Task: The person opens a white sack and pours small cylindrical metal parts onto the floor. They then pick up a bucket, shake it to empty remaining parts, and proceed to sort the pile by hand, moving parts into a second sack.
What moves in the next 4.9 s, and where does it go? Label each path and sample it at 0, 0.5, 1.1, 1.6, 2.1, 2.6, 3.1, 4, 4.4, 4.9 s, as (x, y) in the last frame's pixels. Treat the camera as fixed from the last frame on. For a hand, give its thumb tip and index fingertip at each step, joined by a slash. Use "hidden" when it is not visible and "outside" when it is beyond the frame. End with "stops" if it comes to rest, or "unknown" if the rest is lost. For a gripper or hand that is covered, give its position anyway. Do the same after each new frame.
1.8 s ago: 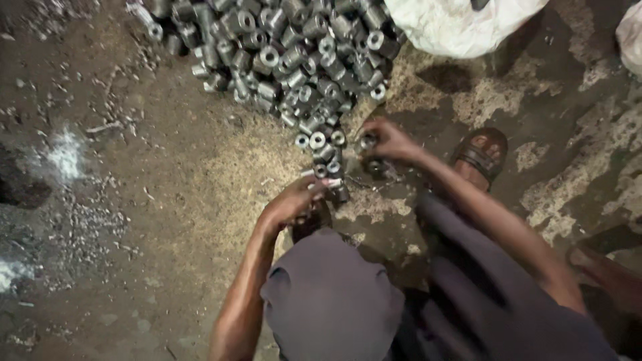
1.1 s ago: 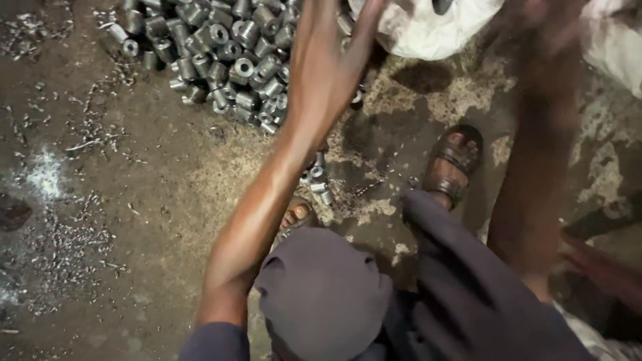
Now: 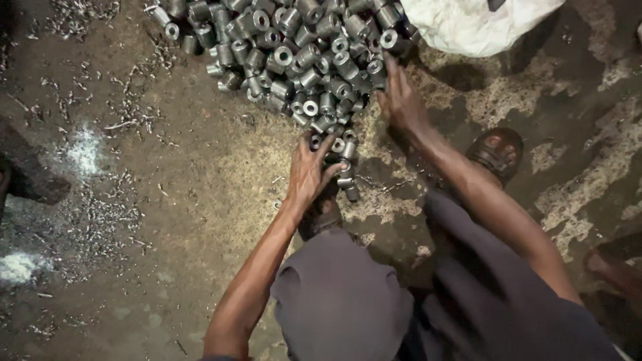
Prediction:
handful of cylindrical metal parts: hidden hidden (399, 132) (390, 149) (405, 136) (409, 134) hidden hidden hidden hidden
handful of cylindrical metal parts: hidden hidden hidden hidden hidden hidden hidden hidden (314, 153) (300, 172)
left hand: (344, 167)/(331, 132) (316, 161)/(335, 141) (333, 159)/(322, 141) (334, 154)/(339, 127) (355, 143)/(351, 113) (357, 132)/(358, 131) outside (315, 161)/(321, 137) (312, 158)/(316, 134) (273, 140)/(295, 146)
right hand: (378, 92)/(388, 61) (384, 93)/(387, 67) (397, 115)/(384, 115) (396, 132)/(380, 133) (402, 112)/(395, 128) (417, 103)/(399, 119) (616, 9)/outside (354, 167)/(336, 160) (350, 166)/(335, 160) (350, 174)/(336, 172)

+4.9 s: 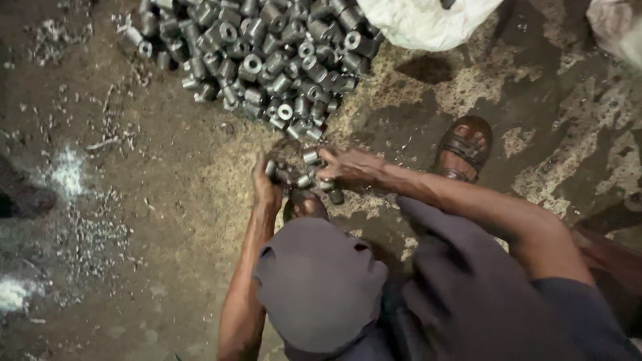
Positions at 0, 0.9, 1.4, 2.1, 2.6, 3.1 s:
handful of cylindrical metal parts: (285, 175) (296, 189) hidden hidden hidden hidden
handful of cylindrical metal parts: (319, 168) (346, 162) outside hidden hidden hidden
left hand: (255, 147)/(277, 151) (287, 162)/(293, 177) outside (331, 120)/(307, 103) (328, 178)/(310, 153) (315, 170)/(315, 145)
right hand: (334, 174)/(320, 173) (346, 166)/(337, 153) outside (341, 123)/(350, 86) (315, 141)/(314, 109) (326, 141)/(317, 118)

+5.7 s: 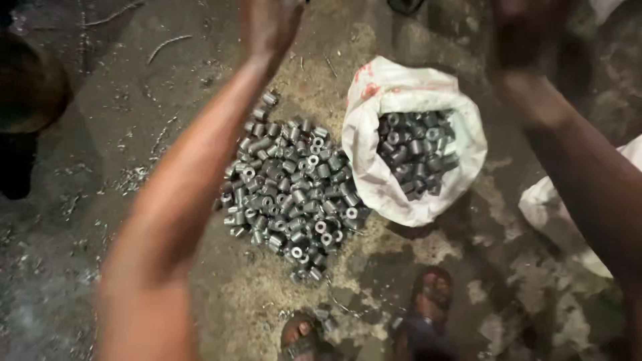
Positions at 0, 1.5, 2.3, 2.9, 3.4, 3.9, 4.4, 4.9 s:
white sack with red print: (413, 140) (371, 162) (353, 187) (358, 182) (360, 185) (364, 197) (333, 188) (330, 189)
left hand: outside/(292, 4) (445, 134)/(385, 100) (360, 153)/(341, 160) (446, 112)/(403, 122) (455, 139)/(428, 93) (452, 87)/(414, 89) (450, 120)/(414, 122) (394, 129)/(370, 128)
right hand: (491, 9)/(500, 7) (560, 145)/(552, 142) (512, 158)/(506, 148) (571, 106)/(587, 83) (573, 22)/(517, 48) (590, 156)/(592, 150) (497, 137)/(478, 164) (436, 137)/(424, 161)

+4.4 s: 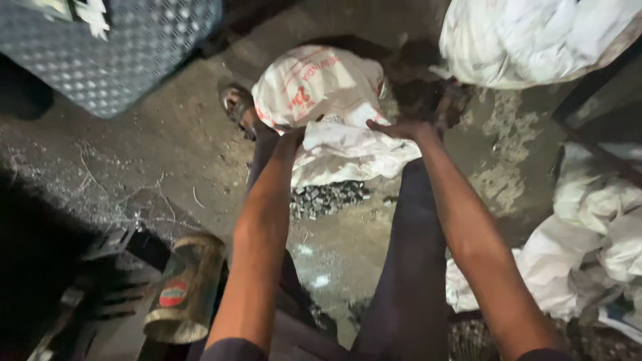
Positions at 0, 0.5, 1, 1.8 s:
white sack with red print: (329, 112) (322, 116) (325, 115) (322, 135)
left hand: (332, 112)/(317, 112) (314, 144)/(304, 152) (321, 144)/(306, 152) (305, 148)/(290, 140)
right hand: (362, 121)/(376, 107) (334, 162)/(345, 159) (359, 151)/(374, 133) (351, 165)/(368, 162)

